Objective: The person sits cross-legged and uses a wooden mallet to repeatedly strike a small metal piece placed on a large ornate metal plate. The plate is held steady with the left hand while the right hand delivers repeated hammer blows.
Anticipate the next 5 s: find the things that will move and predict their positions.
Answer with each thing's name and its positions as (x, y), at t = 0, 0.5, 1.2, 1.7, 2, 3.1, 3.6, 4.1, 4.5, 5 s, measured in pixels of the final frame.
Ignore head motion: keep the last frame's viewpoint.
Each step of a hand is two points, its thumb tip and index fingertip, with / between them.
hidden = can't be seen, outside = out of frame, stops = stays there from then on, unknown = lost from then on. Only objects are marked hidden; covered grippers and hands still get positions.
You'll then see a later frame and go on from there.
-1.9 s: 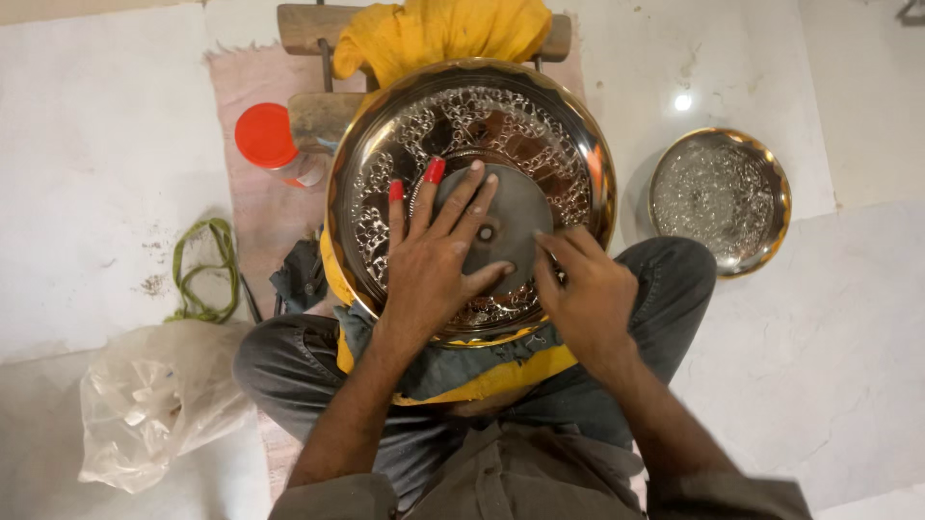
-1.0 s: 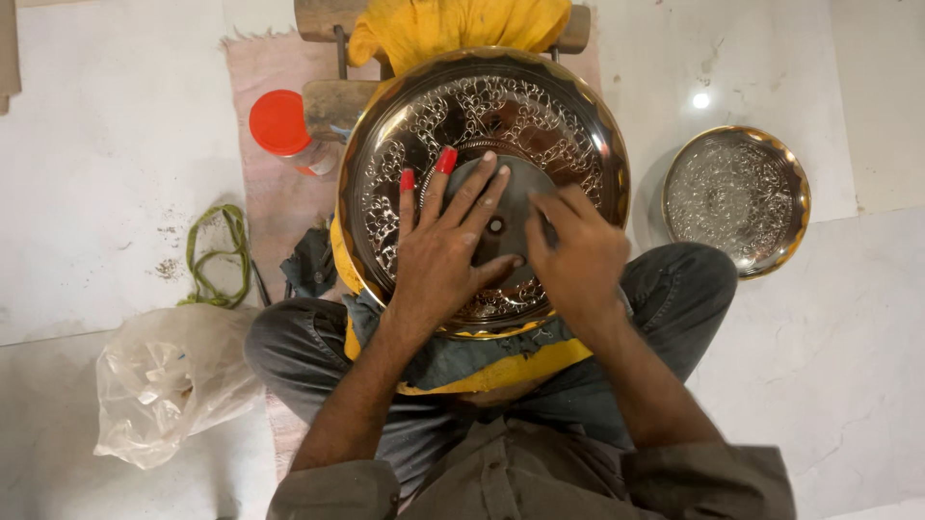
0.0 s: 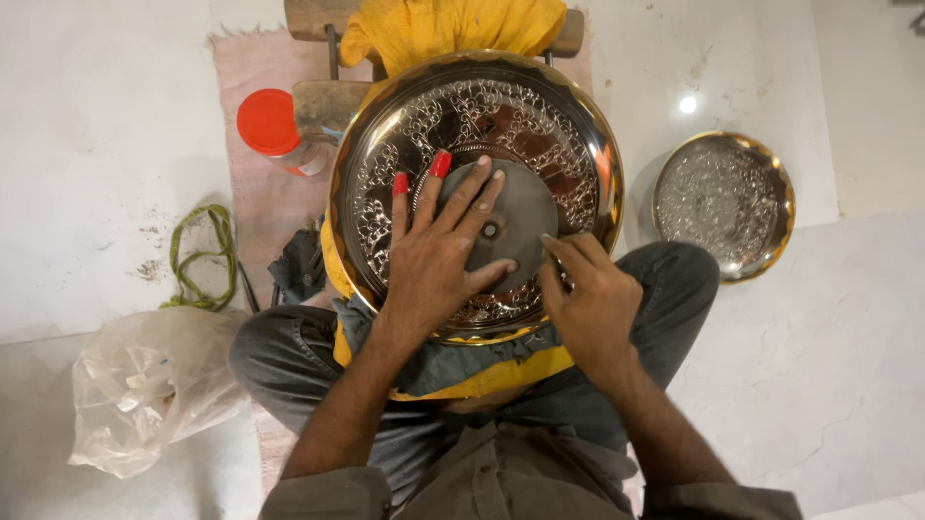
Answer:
small metal chisel: (562, 272) (538, 234) (551, 254) (536, 224) (543, 239) (541, 227) (547, 242) (562, 269) (557, 264) (535, 224)
right hand: (540, 241)/(539, 222) (526, 226)/(529, 209) (537, 235)/(536, 216) (529, 224)/(532, 206) (527, 225)/(529, 208) (529, 220)/(530, 206) (531, 228)/(533, 209) (537, 237)/(535, 220) (536, 235)/(536, 221) (528, 224)/(531, 207)

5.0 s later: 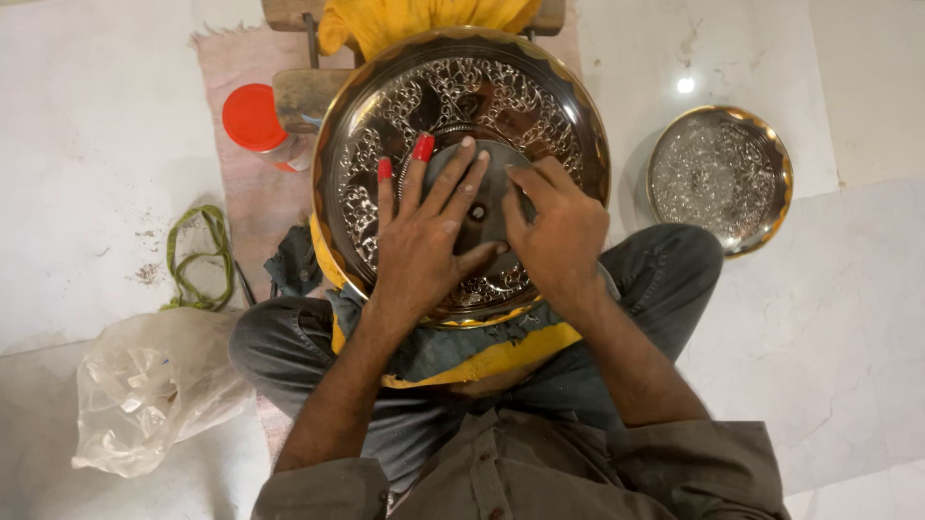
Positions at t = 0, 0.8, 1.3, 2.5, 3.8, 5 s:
gray metal disc: (477, 211) (477, 211) (480, 209) (474, 220) (491, 222) (278, 233)
small metal chisel: (526, 205) (532, 216) (557, 251) (516, 275) (546, 270) (545, 283)
left hand: (496, 256)/(482, 156) (500, 254)/(483, 155) (501, 256)/(484, 156) (517, 276)/(525, 248) (467, 217)/(427, 193) (259, 214)/(252, 207)
right hand: (519, 205)/(521, 187) (519, 203)/(519, 186) (529, 224)/(529, 203) (540, 266)/(521, 265) (526, 268)/(527, 241) (552, 276)/(542, 250)

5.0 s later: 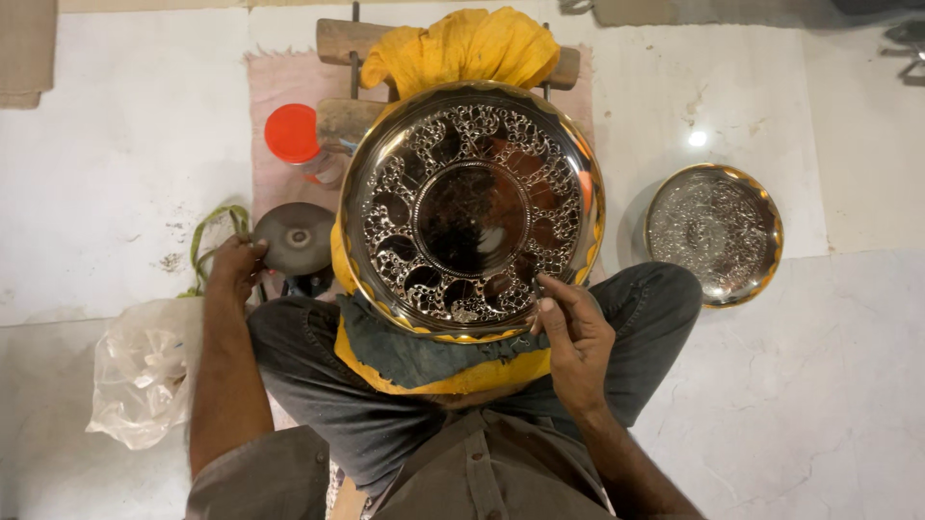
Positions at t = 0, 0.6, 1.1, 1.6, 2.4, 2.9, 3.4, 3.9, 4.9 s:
small metal chisel: (539, 311) (491, 336) (463, 317) (417, 283) (423, 268) (463, 270) (467, 273) (529, 281) (511, 266)
wooden stick mallet: hidden hidden hidden hidden (595, 300) (685, 296) (602, 275) (615, 277) (599, 266)
left hand: (283, 219)/(277, 212) (476, 347)/(452, 292) (474, 337)/(469, 303) (411, 301)/(414, 280) (423, 252)/(415, 247) (475, 278)/(467, 267) (483, 292)/(474, 251) (524, 305)/(538, 265) (515, 291)/(517, 259)
right hand: (546, 305)/(540, 281) (513, 334)/(510, 322) (504, 336)/(485, 322) (601, 231)/(614, 213) (601, 257)/(613, 246) (623, 328)/(643, 296) (598, 306)/(616, 250) (609, 318)/(630, 267) (614, 307)/(623, 250)

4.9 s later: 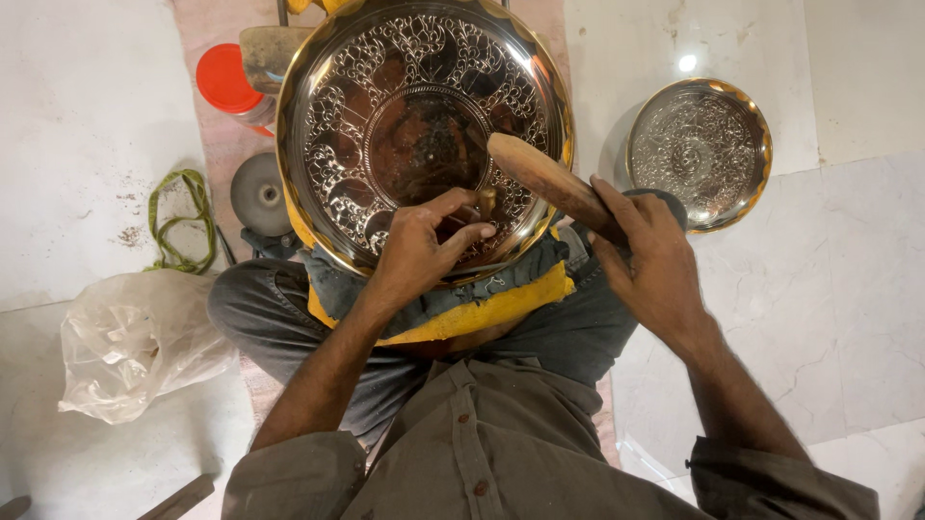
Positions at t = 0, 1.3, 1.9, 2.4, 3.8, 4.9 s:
wooden stick mallet: (575, 198) (568, 158) (584, 158) (593, 165) (614, 174) (595, 194)
right hand: (594, 240)/(600, 178) (615, 203)/(592, 148) (614, 208)/(589, 152) (618, 214)/(613, 152) (626, 227)/(615, 162) (629, 224)/(619, 176)

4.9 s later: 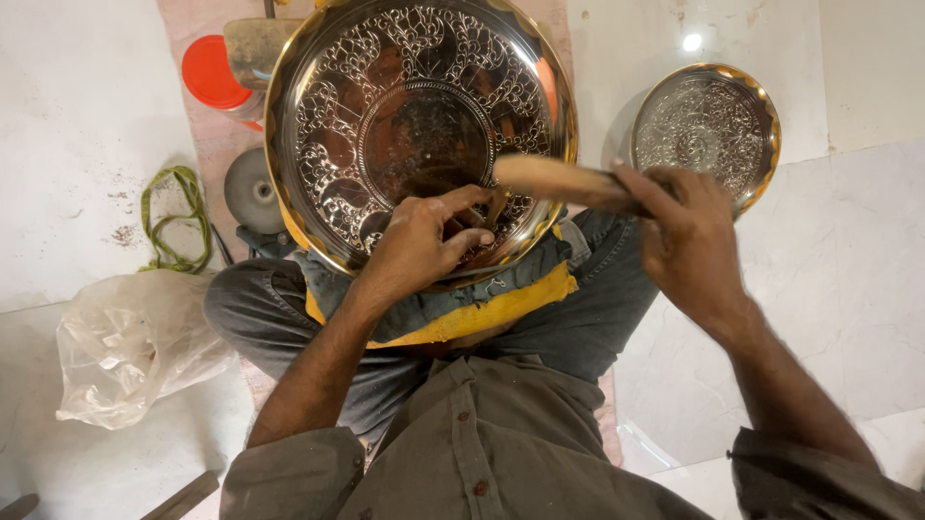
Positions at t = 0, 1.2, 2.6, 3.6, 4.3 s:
small metal chisel: (494, 209) (493, 212) (434, 223) (428, 233) (430, 231)
wooden stick mallet: (600, 189) (606, 183) (574, 185) (492, 148) (538, 121)
left hand: (491, 239)/(496, 194) (490, 241)/(494, 196) (450, 238)/(436, 216) (447, 242)/(428, 228) (450, 240)/(433, 229)
right hand: (634, 220)/(625, 170) (632, 222)/(625, 167) (611, 224)/(598, 171) (553, 173)/(485, 117) (554, 146)/(476, 125)

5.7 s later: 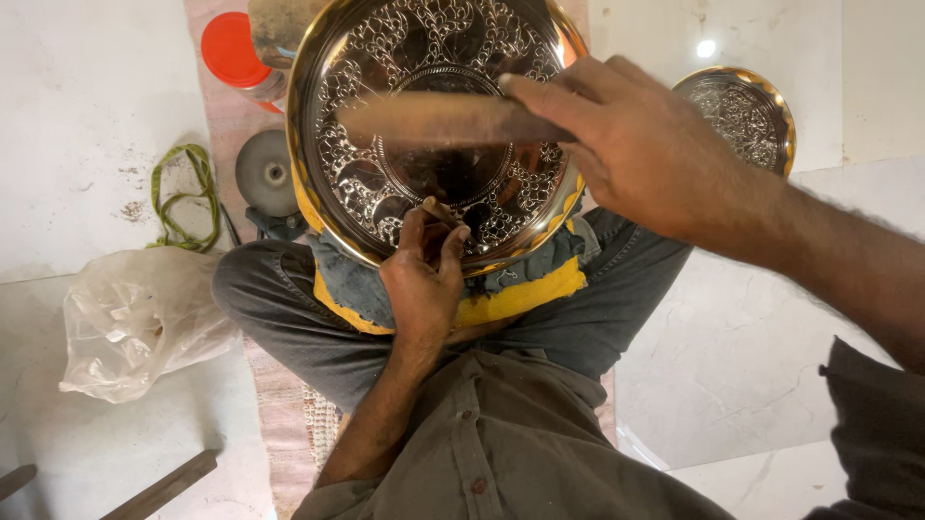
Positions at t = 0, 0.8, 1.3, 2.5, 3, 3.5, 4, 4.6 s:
wooden stick mallet: (513, 120) (553, 126) (563, 128) (527, 123) (541, 138) (540, 122) (547, 139) (531, 111)
right hand: (574, 145)/(510, 96) (589, 141)/(523, 107) (593, 141)/(525, 112) (576, 156)/(534, 86) (580, 156)/(515, 112) (587, 139)/(530, 102) (579, 152)/(520, 111) (592, 143)/(545, 91)

